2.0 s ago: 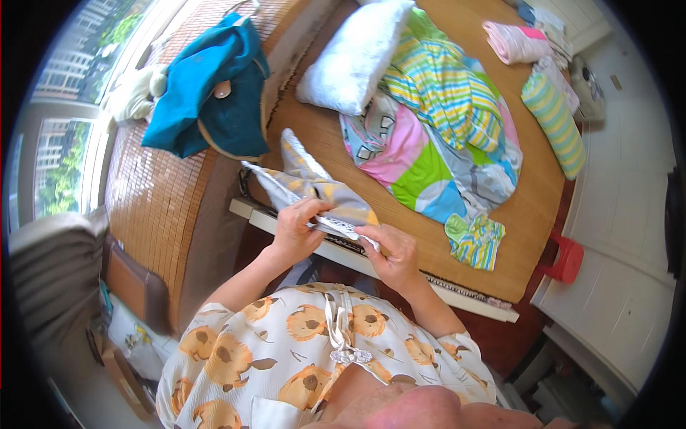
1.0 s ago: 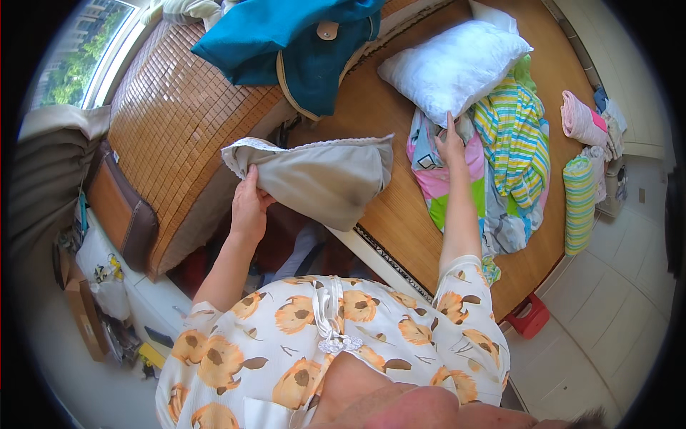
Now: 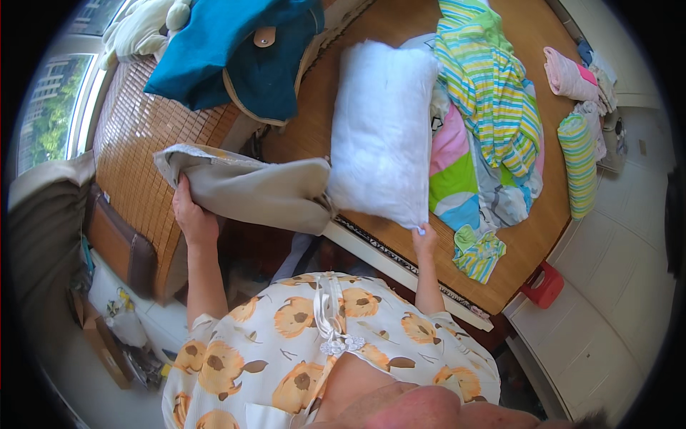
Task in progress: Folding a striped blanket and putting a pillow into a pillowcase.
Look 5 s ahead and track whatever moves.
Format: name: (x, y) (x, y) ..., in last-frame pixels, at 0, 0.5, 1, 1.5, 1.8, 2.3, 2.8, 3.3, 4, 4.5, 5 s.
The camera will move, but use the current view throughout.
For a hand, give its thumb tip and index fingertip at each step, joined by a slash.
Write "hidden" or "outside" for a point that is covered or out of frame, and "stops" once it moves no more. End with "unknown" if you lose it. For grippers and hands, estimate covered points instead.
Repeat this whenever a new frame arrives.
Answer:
gray lace-trimmed pillowcase: (252, 190) (251, 188) (223, 205) (156, 178) (147, 261) outside (268, 127) (281, 182) (295, 233) (226, 228) (226, 231)
white pillow: (383, 131) (379, 163) (361, 174) (359, 244) (357, 253) (319, 279) (276, 224) (274, 253) (275, 266) (281, 257) (287, 252)
left hand: (183, 176)/(196, 167) (178, 183)/(190, 167) (161, 197)/(176, 184) (102, 179)/(120, 150) (35, 261)/(50, 193) unknown
right hand: (413, 226)/(419, 227) (410, 159)/(434, 148) (367, 172)/(377, 154) (371, 268)/(375, 248) (378, 280)/(376, 267) (385, 310)/(375, 304) (325, 265)/(313, 258) (315, 293)/(298, 285) (307, 301)/(287, 290) (308, 292)/(287, 274) (310, 289)/(296, 255)

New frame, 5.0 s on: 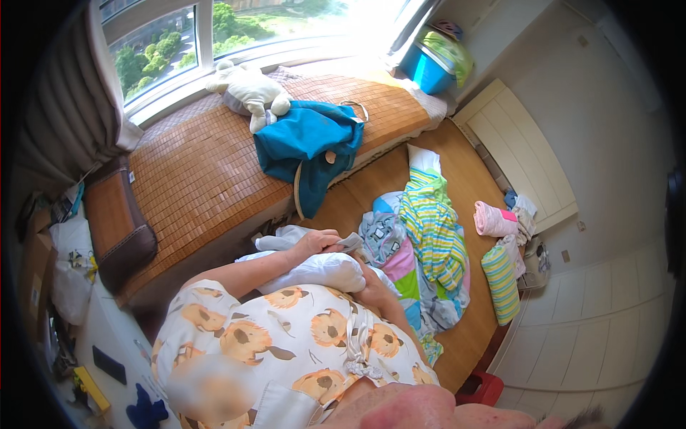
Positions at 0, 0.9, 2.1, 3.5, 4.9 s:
gray lace-trimmed pillowcase: (295, 238) (323, 192) (310, 247) (352, 224) (386, 235)
white pillow: (319, 273) (357, 250) (360, 296) (367, 292) (380, 274)
left hand: (341, 248)/(335, 248) (292, 185)/(301, 172) (378, 258)/(375, 261) (391, 281)/(409, 277) (323, 225)/(329, 220)
right hand: (341, 288)/(339, 263) (396, 265)/(404, 247) (387, 312)/(405, 278) (401, 282)/(421, 266) (440, 271)/(450, 266)

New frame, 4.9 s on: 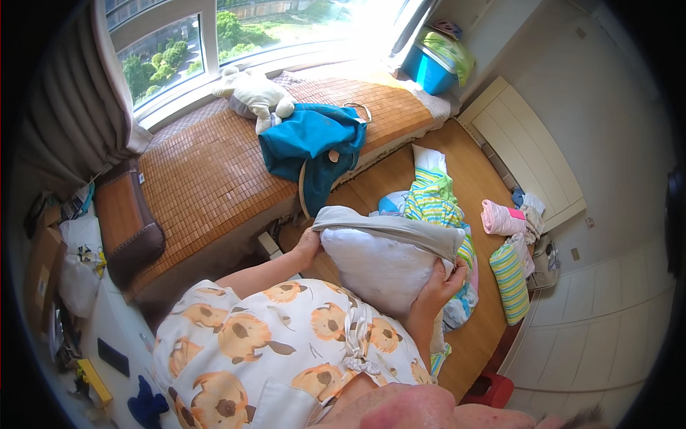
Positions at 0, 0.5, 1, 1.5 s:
gray lace-trimmed pillowcase: (386, 227) (395, 197) (349, 211) (349, 239)
white pillow: (381, 266) (383, 245) (337, 248) (331, 268)
left hand: (325, 220)/(330, 216) (348, 160)/(366, 160) (310, 195)/(324, 194) (309, 232)/(323, 235)
right hand: (439, 260)/(449, 255) (454, 264)/(455, 259) (392, 267)/(398, 263) (373, 274)/(377, 262)

